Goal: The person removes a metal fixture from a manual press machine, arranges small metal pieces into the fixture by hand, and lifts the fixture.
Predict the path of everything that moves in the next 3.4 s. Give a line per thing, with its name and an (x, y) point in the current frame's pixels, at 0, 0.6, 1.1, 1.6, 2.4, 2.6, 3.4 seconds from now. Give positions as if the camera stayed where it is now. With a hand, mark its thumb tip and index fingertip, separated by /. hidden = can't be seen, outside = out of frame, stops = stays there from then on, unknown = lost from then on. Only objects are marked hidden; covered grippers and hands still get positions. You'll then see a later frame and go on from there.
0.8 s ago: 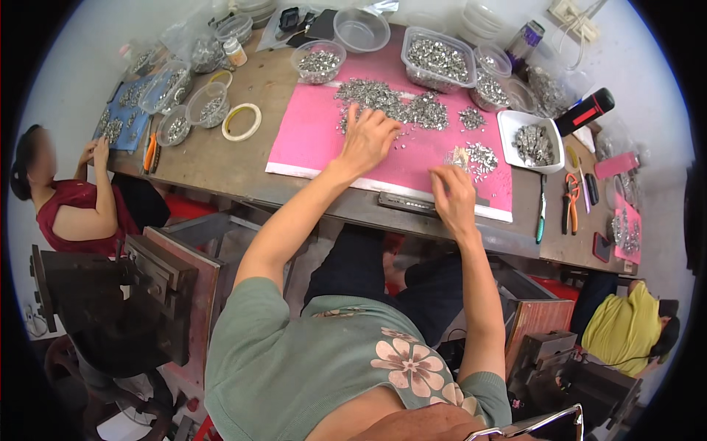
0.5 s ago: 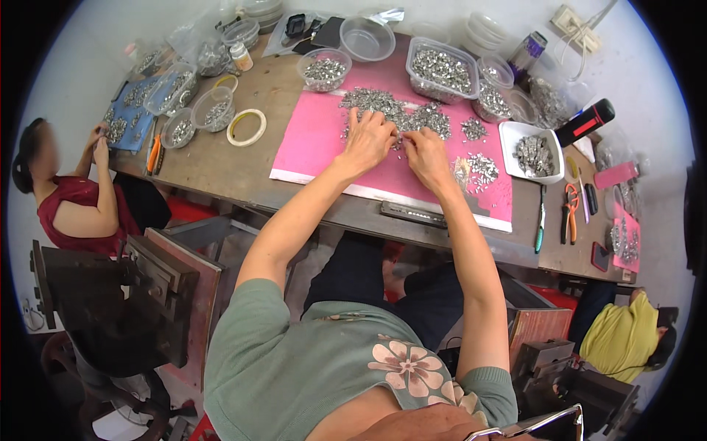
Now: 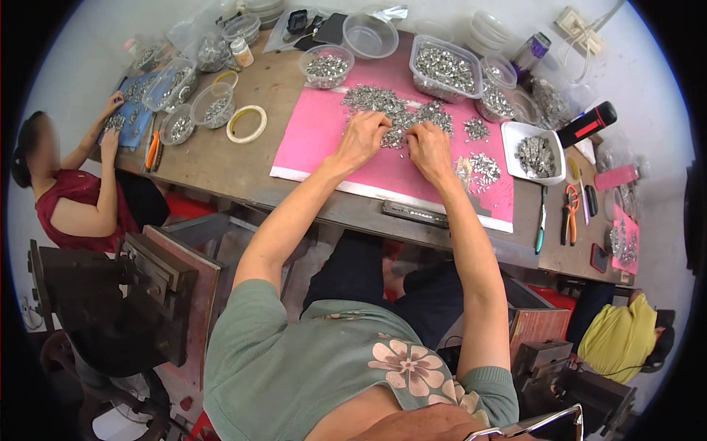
long dark metal fixture: (422, 215) (422, 215) (422, 215) (422, 215) (422, 215) (422, 215) (477, 251)
left hand: (386, 128)/(386, 125) (385, 155)/(385, 152) (391, 175)/(390, 172) (425, 210)/(425, 205) (425, 218)/(426, 212) (428, 221)/(430, 215) (414, 223)/(419, 208)
right hand: (407, 137)/(407, 133) (407, 138)/(408, 137) (427, 185)/(432, 183) (441, 193)/(443, 191) (419, 166)/(421, 164) (410, 149)/(411, 141) (465, 261)/(483, 242)

